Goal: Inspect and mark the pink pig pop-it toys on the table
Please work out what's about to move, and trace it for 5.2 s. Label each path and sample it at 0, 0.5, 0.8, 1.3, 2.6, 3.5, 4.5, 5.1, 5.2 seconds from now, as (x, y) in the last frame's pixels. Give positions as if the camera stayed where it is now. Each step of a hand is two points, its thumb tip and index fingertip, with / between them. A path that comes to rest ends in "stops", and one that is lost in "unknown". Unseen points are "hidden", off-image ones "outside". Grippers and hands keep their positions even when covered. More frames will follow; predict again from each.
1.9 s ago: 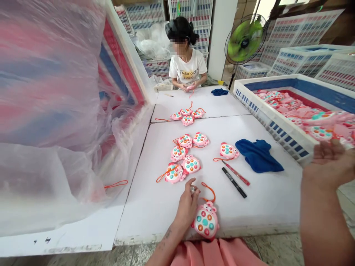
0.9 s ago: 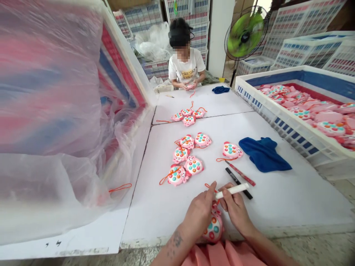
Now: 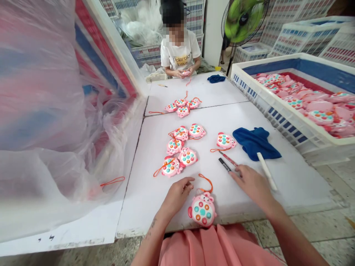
black marker: (231, 172) (227, 186) (229, 173) (240, 177) (237, 177) (256, 173) (248, 174) stops
black marker cap: (222, 162) (213, 183) (222, 170) (220, 200) (197, 193) hidden hidden hidden hidden
pink pig pop-it toy: (203, 210) (203, 210) (203, 210) (203, 210) (197, 190) (193, 190) stops
pink pig pop-it toy: (225, 141) (225, 141) (225, 141) (225, 141) (221, 189) (225, 189) stops
left hand: (192, 185)/(195, 180) (208, 188)/(213, 177) (213, 189)/(209, 169) (223, 203)/(219, 213) (205, 201)/(201, 192) (225, 208)/(227, 203) stops
right hand: (234, 172)/(239, 171) (221, 186)/(222, 185) (218, 182)/(216, 180) (234, 166)/(233, 177) (227, 202)/(223, 177) (234, 178)/(233, 180) (229, 179)/(230, 182) stops

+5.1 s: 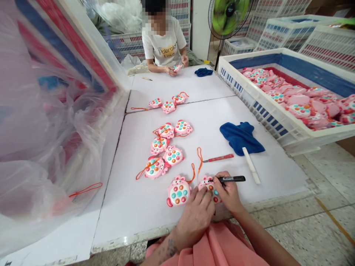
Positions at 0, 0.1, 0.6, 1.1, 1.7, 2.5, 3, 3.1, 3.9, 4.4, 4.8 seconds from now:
black marker: (228, 180) (228, 180) (228, 179) (232, 193) (197, 180) (195, 183) stops
pink pig pop-it toy: (209, 189) (209, 189) (209, 189) (202, 187) stops
left hand: (212, 208)/(214, 201) (212, 208)/(214, 202) (212, 208)/(214, 201) (185, 199)/(179, 192) (186, 201)/(178, 191) (189, 205)/(176, 194) stops
right hand: (215, 178)/(215, 180) (215, 179)/(215, 181) (216, 179)/(215, 181) (214, 191)/(212, 186) (187, 181)/(187, 182) (184, 183)/(185, 181) (184, 186)/(184, 186) stops

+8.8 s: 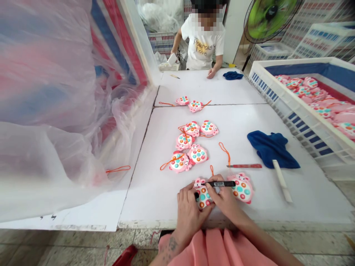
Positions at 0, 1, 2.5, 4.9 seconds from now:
black marker: (219, 184) (220, 185) (257, 197) hidden
black marker cap: (196, 195) (197, 196) (205, 197) (209, 193)
pink pig pop-it toy: (242, 188) (242, 188) (229, 191) hidden
left hand: (211, 203)/(199, 191) (211, 203)/(199, 191) (212, 206)/(205, 191) (209, 192)/(208, 195)
right hand: (208, 184)/(208, 184) (209, 185)/(208, 184) (228, 205)/(238, 178) unknown

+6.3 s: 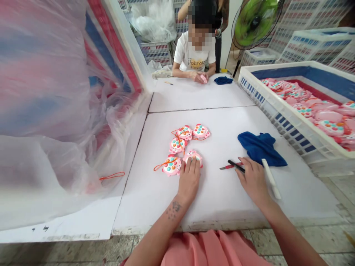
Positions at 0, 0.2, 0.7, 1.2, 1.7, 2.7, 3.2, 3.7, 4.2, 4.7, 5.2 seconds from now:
black marker: (241, 169) (241, 181) stops
black marker cap: (231, 163) (229, 172) stops
pink pig pop-it toy: (193, 159) (196, 169) (207, 184) (209, 185) (201, 184) (205, 195) (210, 173) stops
pink pig pop-it toy: (172, 166) (172, 166) (172, 166) (172, 166) (172, 166) (172, 166) (182, 173) (198, 191) (198, 194) (199, 195) (232, 190)
left hand: (197, 172)/(199, 161) (197, 182)/(202, 173) (198, 188)/(195, 178) (204, 193)/(199, 177) (212, 193)/(198, 172) (190, 180)/(192, 176) (187, 177)/(174, 164) (181, 184)/(177, 175) (196, 194)/(194, 180) (204, 203)/(190, 177) (202, 177)/(199, 164)
right hand: (237, 169)/(237, 161) (222, 175)/(221, 166) (214, 175)/(208, 171) (215, 179)/(209, 174) (214, 180)/(206, 174) (210, 183)/(203, 180) (203, 193)/(199, 176) (207, 187)/(200, 179) (203, 193)/(198, 181) (208, 188)/(200, 178) (234, 188)/(232, 180)

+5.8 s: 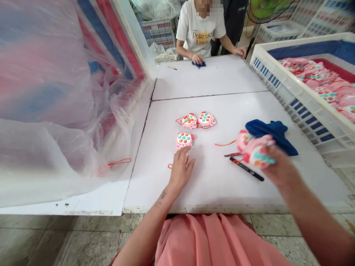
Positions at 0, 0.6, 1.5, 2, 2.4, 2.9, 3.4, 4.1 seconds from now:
pink pig pop-it toy: (184, 140) (193, 151) (207, 177) (207, 177) (208, 179) (208, 179) (212, 176) (208, 176)
left hand: (194, 160)/(192, 148) (196, 158)/(190, 143) (214, 192)/(199, 163) (210, 185)/(199, 164) (203, 178)/(201, 166) (215, 190)/(204, 166) (214, 187)/(204, 165) (204, 175)/(204, 164)
right hand: (270, 140)/(264, 143) (272, 132)/(266, 129) (212, 176)/(207, 165) (216, 172)/(207, 164) (212, 177)/(205, 170) (219, 168)/(206, 166) (222, 167)/(208, 162) (211, 179)/(206, 163)

